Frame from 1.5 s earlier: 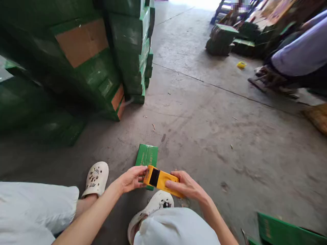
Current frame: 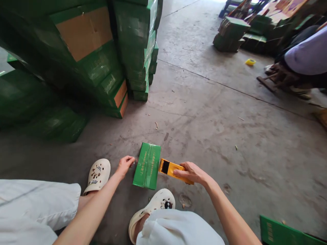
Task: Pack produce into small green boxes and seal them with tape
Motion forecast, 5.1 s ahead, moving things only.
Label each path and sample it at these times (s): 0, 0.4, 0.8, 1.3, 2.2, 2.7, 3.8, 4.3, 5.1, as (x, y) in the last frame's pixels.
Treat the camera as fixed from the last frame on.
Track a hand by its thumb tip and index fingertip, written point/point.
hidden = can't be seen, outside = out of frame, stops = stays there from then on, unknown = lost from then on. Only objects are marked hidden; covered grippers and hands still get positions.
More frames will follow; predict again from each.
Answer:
yellow tape dispenser: (174, 170) (173, 169) (162, 170) (135, 157) (132, 149) (131, 145) (148, 170) (159, 184) (147, 168)
small green box: (147, 165) (147, 165) (141, 163) (137, 152) (123, 154) (120, 141) (139, 165) (127, 167) (125, 145)
left hand: (136, 157)/(135, 160) (135, 163)/(134, 156) (142, 174)/(135, 154) (136, 169)/(124, 149) (132, 172)/(130, 151) (120, 148)/(116, 132) (135, 177)/(134, 156) (134, 171)/(132, 149) (133, 160)/(130, 137)
right hand: (174, 172)/(184, 175) (173, 171)/(181, 175) (160, 170)/(170, 174) (134, 154)/(141, 162) unknown

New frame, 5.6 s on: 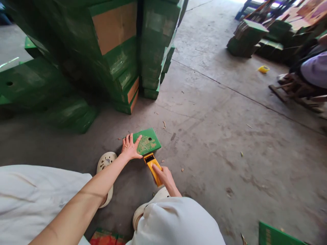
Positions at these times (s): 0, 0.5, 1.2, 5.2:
yellow tape dispenser: hidden hidden (169, 177) (174, 164)
left hand: (140, 156)/(140, 136) (148, 153)/(146, 134) (142, 152)/(144, 128) (164, 183)/(171, 178)

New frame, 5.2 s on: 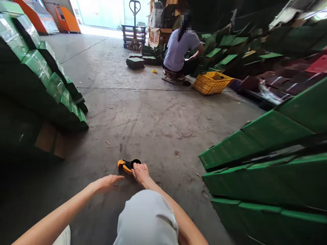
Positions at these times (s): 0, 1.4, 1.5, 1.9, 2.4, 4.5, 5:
small green box with produce: hidden outside outside outside hidden (304, 127) outside
stack of green boxes: (266, 133) (266, 133) (266, 133) (267, 143) (271, 144) (250, 153) (248, 160)
left hand: (117, 190)/(126, 180) (216, 166)/(214, 153) (209, 164)/(207, 154) (214, 154)/(216, 150) (214, 153)/(214, 155) unknown
right hand: (132, 171)/(133, 169) (221, 170)/(224, 167) (215, 168)/(223, 169) (220, 165)/(226, 171) (225, 171)/(227, 174) (210, 171)/(214, 174) (209, 178)/(209, 176)

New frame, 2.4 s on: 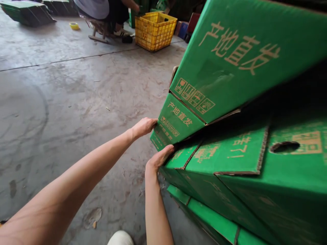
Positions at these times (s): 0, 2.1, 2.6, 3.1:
stack of green boxes: (209, 88) (167, 131) (144, 171) (111, 237)
right hand: (170, 147)/(176, 145) (144, 163)/(158, 156) (134, 185)/(147, 167) (121, 204)/(135, 178)

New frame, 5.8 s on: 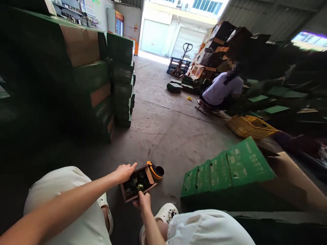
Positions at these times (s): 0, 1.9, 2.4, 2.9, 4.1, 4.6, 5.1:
yellow tape dispenser: (155, 171) (155, 171) (155, 171) (155, 171) (155, 171) (153, 164) (152, 157)
small green box with produce: (138, 184) (137, 179) stops
left hand: (127, 173)/(138, 163) (129, 178)/(123, 166) (130, 164)/(129, 169) (128, 169)/(127, 168) (139, 188)/(139, 171) (140, 190)/(140, 170) (141, 189)/(140, 171)
right hand: (138, 186)/(139, 190) (147, 185)/(146, 185) (141, 184)/(146, 180) (140, 182)/(149, 177) (144, 176)/(145, 171) unknown

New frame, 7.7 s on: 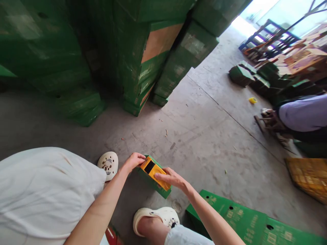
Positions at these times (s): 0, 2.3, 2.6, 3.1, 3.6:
yellow tape dispenser: (155, 174) (163, 179) (164, 178) (169, 185) (171, 186)
left hand: (148, 161)/(146, 159) (126, 147)/(122, 138) (128, 147)/(125, 138) (132, 147)/(125, 138) (132, 149)/(124, 139)
right hand: (155, 175)/(157, 180) (163, 179)/(166, 185) (164, 179)/(167, 185) (172, 186)/(175, 191) (172, 188)/(174, 192)

